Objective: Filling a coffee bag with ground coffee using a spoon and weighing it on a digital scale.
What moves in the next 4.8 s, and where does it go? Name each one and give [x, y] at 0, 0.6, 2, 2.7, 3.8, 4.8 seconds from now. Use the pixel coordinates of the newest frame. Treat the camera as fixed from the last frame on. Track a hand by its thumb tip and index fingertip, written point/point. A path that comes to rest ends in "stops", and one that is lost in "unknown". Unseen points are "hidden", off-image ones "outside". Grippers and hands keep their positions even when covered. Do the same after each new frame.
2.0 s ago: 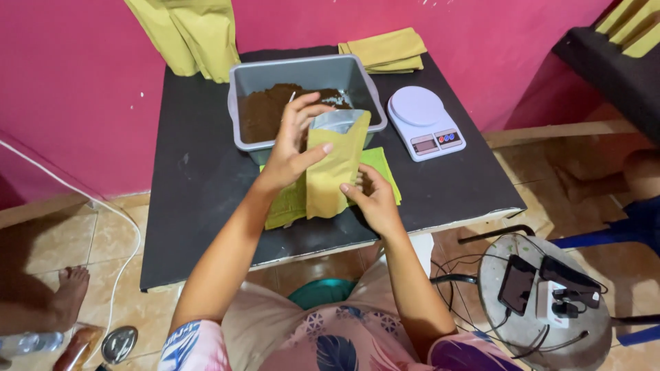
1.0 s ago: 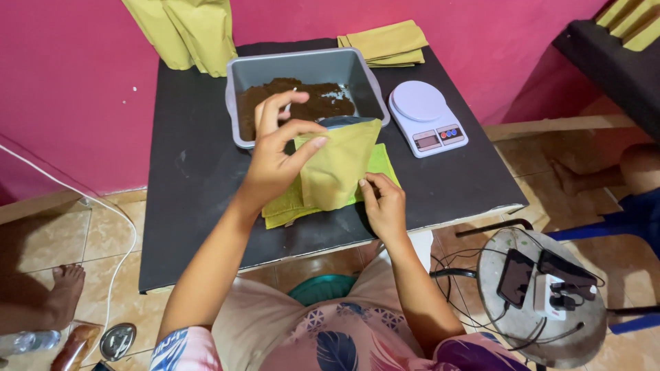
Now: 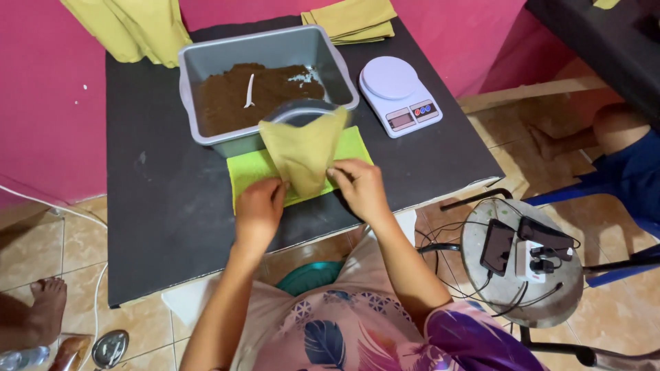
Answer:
yellow stand-up coffee pouch: [304, 150] [295, 114] [294, 151] [297, 147] [295, 134] [295, 134]
left hand: [286, 187]/[284, 189] [272, 161]/[272, 161] [273, 195]/[268, 185] [282, 186]/[275, 175] [267, 215]/[248, 191] [281, 254]/[263, 213]
right hand: [331, 172]/[329, 168] [325, 146]/[323, 142] [329, 182]/[324, 167] [331, 172]/[329, 146] [335, 173]/[328, 163] [340, 169]/[338, 164]

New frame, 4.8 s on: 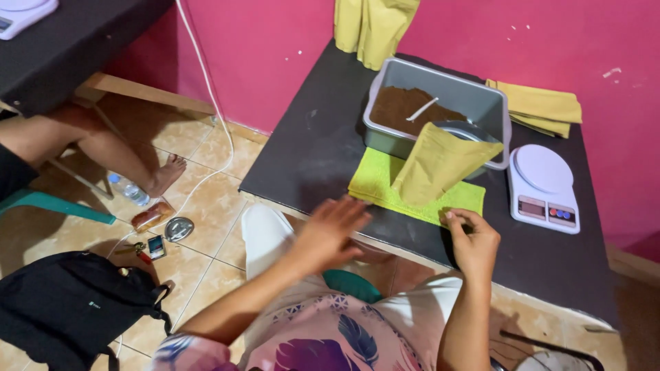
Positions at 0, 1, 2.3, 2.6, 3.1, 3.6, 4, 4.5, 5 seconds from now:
yellow stand-up coffee pouch: [438, 164] [439, 178] [452, 167] [493, 126] [446, 178] [442, 177] [479, 128] [446, 176] [448, 161]
left hand: [361, 254]/[369, 213] [393, 197]/[393, 191] [404, 183]/[407, 182] [428, 149]/[423, 151] [398, 197]/[401, 191] [406, 212]/[414, 186] [427, 183]/[432, 151] [418, 200]/[417, 173] [418, 205]/[418, 181]
right hand: [450, 219]/[450, 213] [443, 210]/[446, 200] [452, 200]/[453, 211] [488, 167]/[487, 175] [446, 215]/[452, 204] [425, 222]/[438, 198] [449, 191]/[464, 163] [434, 213]/[448, 183] [432, 211]/[441, 184]

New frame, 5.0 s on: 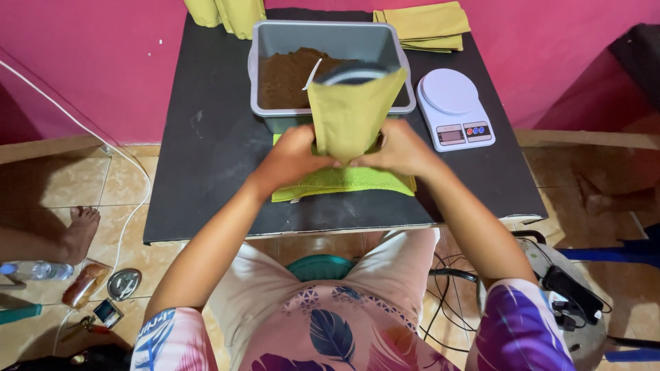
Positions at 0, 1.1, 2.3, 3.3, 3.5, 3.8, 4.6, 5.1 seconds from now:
yellow stand-up coffee pouch: [352, 113] [358, 133] [360, 138] [363, 100] [354, 131] [353, 130] [378, 66] [357, 134]
left hand: [340, 169]/[332, 142] [344, 177]/[337, 147] [347, 155]/[343, 119] [344, 143]/[336, 111] [344, 144]/[342, 104] [352, 164]/[342, 140] [343, 131]/[334, 90] [341, 151]/[344, 109]
right hand: [356, 169]/[356, 137] [357, 177]/[355, 141] [367, 166]/[362, 128] [364, 153]/[364, 114] [364, 157]/[362, 104] [352, 178]/[349, 136] [366, 139]/[367, 101] [380, 149]/[375, 89]

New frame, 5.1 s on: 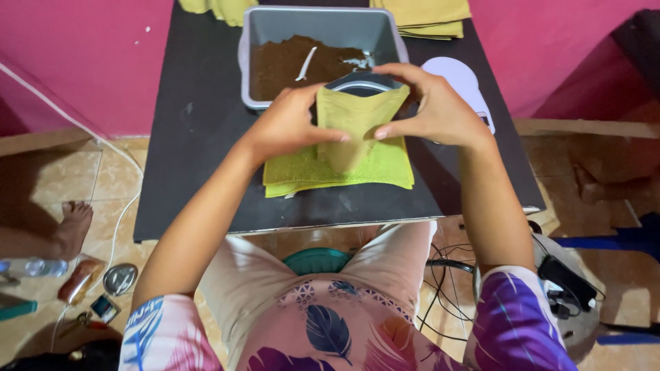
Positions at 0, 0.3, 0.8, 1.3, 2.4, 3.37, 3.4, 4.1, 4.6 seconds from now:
yellow stand-up coffee pouch: [356, 124] [352, 125] [342, 116] [338, 116] [337, 113] [438, 66] [455, 58] [479, 31] [479, 31]
left hand: [339, 141]/[342, 97] [329, 169]/[330, 138] [333, 169]/[322, 140] [331, 168]/[320, 141] [331, 164]/[319, 140] [333, 168]/[327, 141] [333, 167]/[327, 141] [354, 193]/[353, 182] [326, 279]/[319, 279]
right hand: [380, 139]/[375, 76] [484, 84]/[504, 63] [474, 109]/[505, 85] [468, 115]/[500, 89] [471, 112]/[493, 93] [450, 93]/[441, 110] [464, 84]/[453, 102] [524, 59]/[517, 44] [505, 101]/[503, 102]

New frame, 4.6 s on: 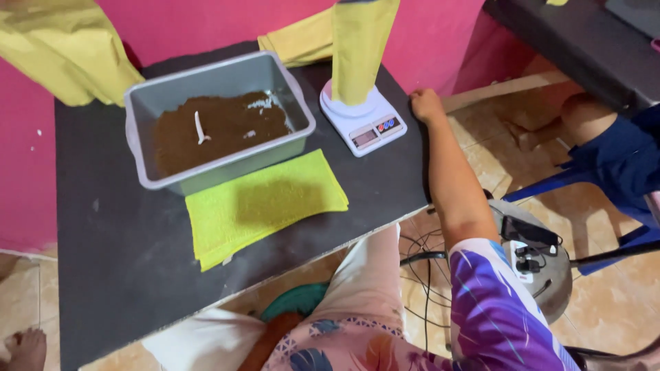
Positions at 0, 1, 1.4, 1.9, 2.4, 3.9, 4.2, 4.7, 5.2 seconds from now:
yellow stand-up coffee pouch: [360, 46] [368, 35] [394, 17] [117, 136] [41, 144] [117, 142] [120, 141] [122, 143] [126, 143]
white plastic spoon: [199, 127] [199, 127] [199, 127] [199, 127] [204, 123] [195, 106] [193, 101] [204, 105] [201, 105]
left hand: [307, 316]/[303, 318] [302, 306]/[302, 306] [276, 294]/[280, 267] [162, 164]/[103, 106] [77, 133]/outside [171, 165]/[81, 98] [172, 164]/[82, 98] [173, 161]/[83, 102] [171, 155]/[88, 102]
right hand: [413, 96]/[412, 96] [332, 81]/[400, 36] [353, 66]/[410, 29] [168, 238]/[136, 117] [198, 122]/[195, 124] [194, 88]/[196, 98] [193, 85]/[195, 93] [202, 87]/[207, 98] [202, 89]/[206, 100]

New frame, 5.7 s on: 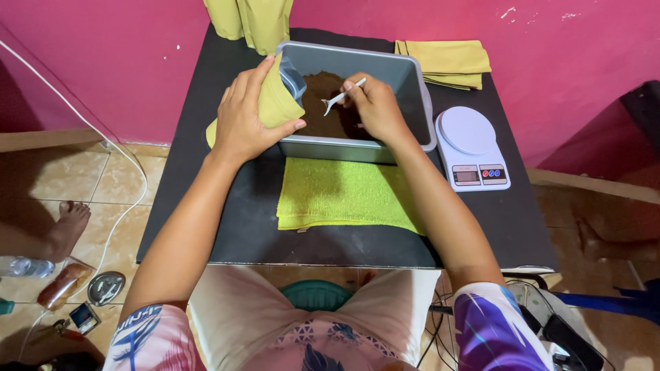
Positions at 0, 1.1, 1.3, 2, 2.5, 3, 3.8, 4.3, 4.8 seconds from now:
white plastic spoon: [342, 96] [361, 56] [340, 60] [320, 65] [361, 97] [341, 95] [344, 95] [354, 92] [361, 101]
right hand: [348, 84]/[344, 93] [398, 31]/[385, 38] [373, 31]/[360, 40] [343, 48]/[332, 55] [370, 78]/[368, 84] [353, 78]/[349, 85] [354, 78]/[349, 84] [364, 72]/[364, 80] [371, 82]/[371, 87]

